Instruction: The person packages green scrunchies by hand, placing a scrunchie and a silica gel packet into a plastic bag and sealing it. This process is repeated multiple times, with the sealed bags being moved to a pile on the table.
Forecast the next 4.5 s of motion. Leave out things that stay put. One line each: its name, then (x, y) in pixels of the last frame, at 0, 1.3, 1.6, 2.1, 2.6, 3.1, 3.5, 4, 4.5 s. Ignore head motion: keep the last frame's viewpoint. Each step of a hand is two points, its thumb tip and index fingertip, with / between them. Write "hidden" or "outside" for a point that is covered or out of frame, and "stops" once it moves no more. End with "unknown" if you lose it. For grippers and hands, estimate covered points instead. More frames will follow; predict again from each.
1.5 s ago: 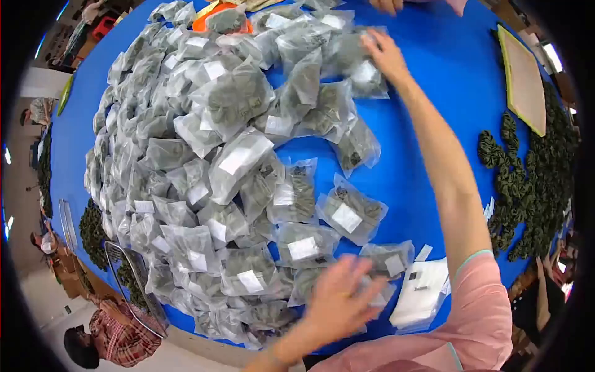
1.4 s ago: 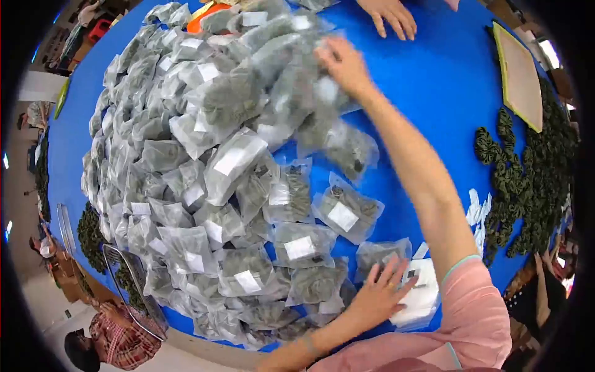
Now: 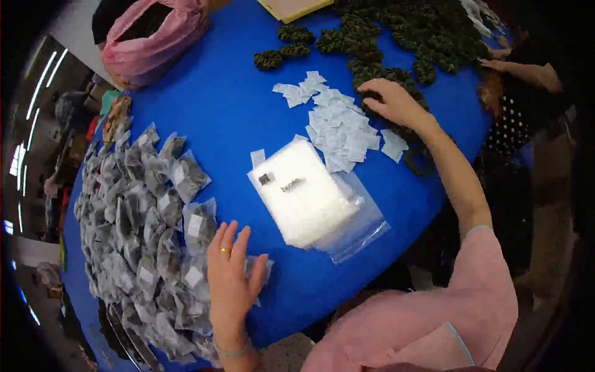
sealed bag of scrunchies: (253, 274) hidden hidden hidden hidden (237, 280) stops
left hand: (261, 259)/(243, 229) (394, 270)/(383, 234) (395, 264)/(381, 232) (395, 269)/(383, 238) unknown
right hand: (371, 104)/(361, 89) (360, 189)/(358, 190) (328, 175)/(326, 176) (330, 193)/(329, 193) (334, 214)/(333, 214) (375, 225)/(377, 222) (354, 299)/(361, 293) (343, 294)/(348, 295) (341, 272)/(336, 266)

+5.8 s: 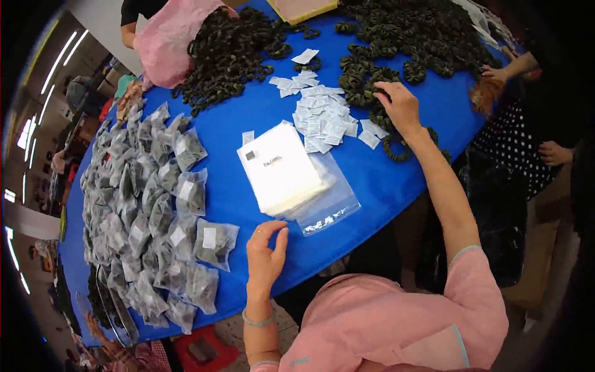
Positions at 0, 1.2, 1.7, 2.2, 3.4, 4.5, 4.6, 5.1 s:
green scrunchie bundle: hidden (364, 161) (364, 161) (364, 161) (356, 155) (362, 150) (357, 134) (174, 159)
silica gel packet: hidden (365, 129) (366, 128) (365, 153) hidden hidden hidden hidden
sealed bag of scrunchies: (215, 244) (215, 244) (215, 244) (215, 244) (215, 244) (156, 262) (149, 261) (149, 261)
sealed bag of scrunchies: (191, 193) (191, 193) (191, 193) (191, 193) (191, 193) (191, 193) (191, 193) (169, 180)
left hand: (286, 233)/(285, 226) (307, 205)/(306, 199) (291, 201)/(291, 196) unknown
right hand: (378, 94)/(378, 82) (371, 137)/(373, 133) (375, 134)/(376, 129) (373, 154)/(373, 142) (370, 163)/(355, 148) (377, 159)/(360, 144) (363, 147)/(349, 130) (180, 161)/(176, 152)

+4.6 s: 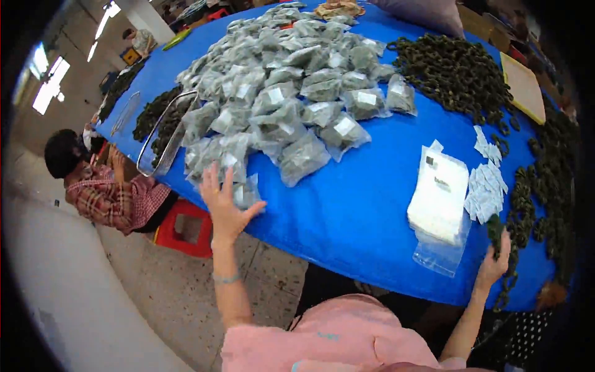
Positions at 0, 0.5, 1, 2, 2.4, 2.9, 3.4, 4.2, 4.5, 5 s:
green scrunchie bundle: (496, 232) (365, 92) (346, 66) (499, 266) (487, 255) (479, 255) (476, 256) (401, 254) (403, 246) (383, 224)
frosted plastic bag: (439, 193) (439, 193) (439, 193) (439, 193) (439, 193) (441, 190) (439, 186) (393, 209) (388, 213) (379, 193)
sealed bag of scrunchies: (365, 102) (350, 103) (331, 79) hidden hidden hidden hidden hidden hidden hidden
sealed bag of scrunchies: (401, 96) (401, 96) (401, 96) (388, 87) (379, 92) stops
left hand: (272, 201)/(241, 163) (280, 155)/(244, 124) (274, 114)/(246, 95) (397, 112)/(388, 96) (430, 204)/(433, 196) (431, 203)/(428, 199) (435, 198)/(432, 195) (395, 236)/(393, 236) (395, 236)/(394, 235) (363, 237)/(357, 238)
right hand: (491, 244)/(499, 227) (371, 100)/(374, 90) (347, 77)/(348, 69) (497, 271)/(501, 263) (487, 263)/(491, 255) (478, 263)/(482, 255) (476, 265)/(481, 255) (410, 264)/(411, 253) (405, 255)/(406, 242) (387, 236)/(387, 221)

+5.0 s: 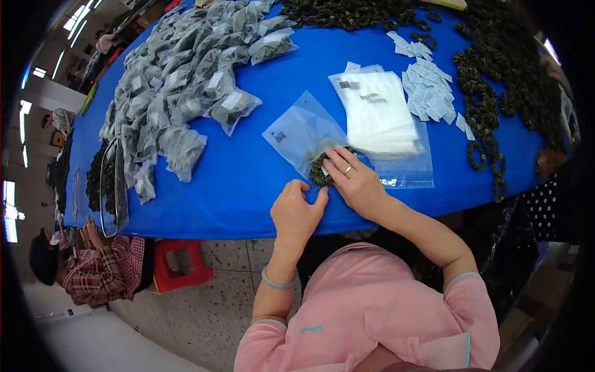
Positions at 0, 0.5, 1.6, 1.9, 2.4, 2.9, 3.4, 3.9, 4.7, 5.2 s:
green scrunchie bundle: (327, 167) (289, 158) (334, 177) (341, 176) (343, 185) (344, 187) (345, 186) (233, 154) (242, 146) (242, 146)
silica gel packet: hidden (283, 158) (331, 186) (339, 183) (342, 191) (341, 199) hidden hidden hidden hidden
frosted plastic bag: (307, 139) (285, 154) (334, 186) (345, 192) (342, 195) (344, 193) (343, 186) (234, 154) (242, 146) (242, 146)
silica gel packet: hidden hidden hidden hidden hidden (462, 123) (462, 123) (462, 123) (477, 112) (487, 105)
left hand: (312, 190)/(306, 194) (292, 199)/(289, 204) (327, 230)/(335, 233) (330, 233)/(336, 235) (333, 228)/(340, 221) (320, 217)/(320, 220) (356, 203)/(350, 185) (290, 130)/(269, 106) (356, 134)/(350, 108) (416, 131)/(406, 103)
right hand: (336, 177)/(326, 163) (306, 183)/(298, 168) (339, 235)/(338, 238) (489, 210)/(490, 207) (392, 207)/(380, 203) (372, 194)/(373, 196) (373, 193)/(369, 178) (474, 122)/(475, 116) (467, 121)/(468, 109) (494, 107)/(490, 98)

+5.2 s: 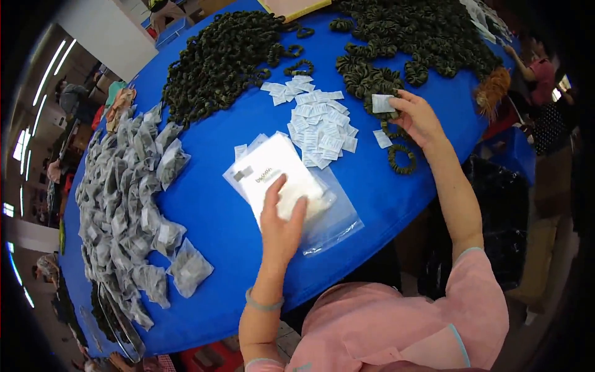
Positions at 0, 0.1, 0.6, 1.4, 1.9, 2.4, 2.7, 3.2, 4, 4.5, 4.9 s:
green scrunchie bundle: (383, 104) (368, 124) (373, 142) (390, 99) (303, 157) (283, 193) (276, 212) (266, 220) (215, 232) (225, 238) (225, 246)
silica gel packet: (383, 103) (370, 126) (370, 142) hidden hidden hidden (269, 214) (240, 222) (205, 231) (216, 237) (219, 245)
frosted plastic bag: (271, 181) (271, 181) (271, 181) (274, 183) (261, 178) (245, 174) (240, 192) (238, 224) (221, 237) (234, 242) (231, 250)
left hand: (306, 200)/(287, 175) (336, 169)/(321, 150) (362, 135)/(372, 134) (272, 210)/(270, 204) (268, 198)/(269, 198) (262, 199)/(260, 199) (262, 220)/(259, 220) (257, 243)/(253, 243) (239, 268)/(242, 272) (242, 270)/(251, 273) (242, 280)/(252, 288)
right hand: (390, 103)/(383, 93) (379, 120)/(367, 112) (385, 150)/(372, 134) (399, 102)/(395, 88) (321, 170)/(304, 152) (289, 195)/(274, 191) (283, 224)/(267, 219) (272, 240)/(257, 236) (223, 243)/(204, 237) (286, 191)/(278, 186) (256, 283)/(252, 281)

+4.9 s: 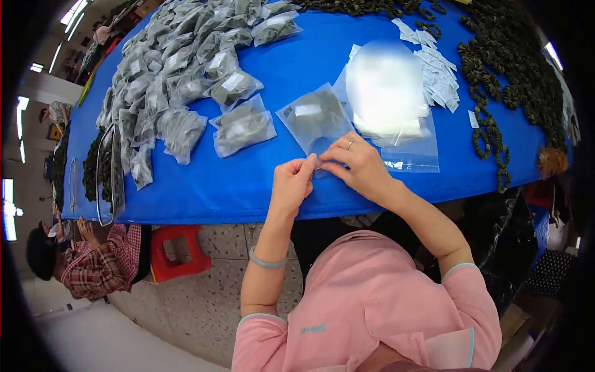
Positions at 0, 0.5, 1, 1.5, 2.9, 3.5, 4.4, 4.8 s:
green scrunchie bundle: (314, 113) (316, 124) (332, 140) (329, 145) (331, 155) (234, 107) (256, 109) (256, 109)
silica gel packet: (308, 110) (309, 121) (325, 139) (324, 146) hidden hidden hidden hidden
frosted plastic bag: (316, 122) (319, 133) (335, 159) (328, 150) (331, 155) (234, 107) (256, 109) (256, 109)
left hand: (312, 157)/(318, 171) (312, 167)/(316, 184) (308, 187)/(307, 186) (315, 182)/(316, 181) (331, 177)/(335, 145) (243, 105)/(220, 86) (397, 91)/(397, 66) (372, 100)/(373, 88)
right hand: (328, 166)/(327, 162) (324, 183)/(324, 181) (506, 202)/(511, 189) (363, 170)/(360, 166) (359, 170)/(349, 148) (479, 116)/(479, 113) (482, 96)/(484, 93) (487, 90)/(489, 83)

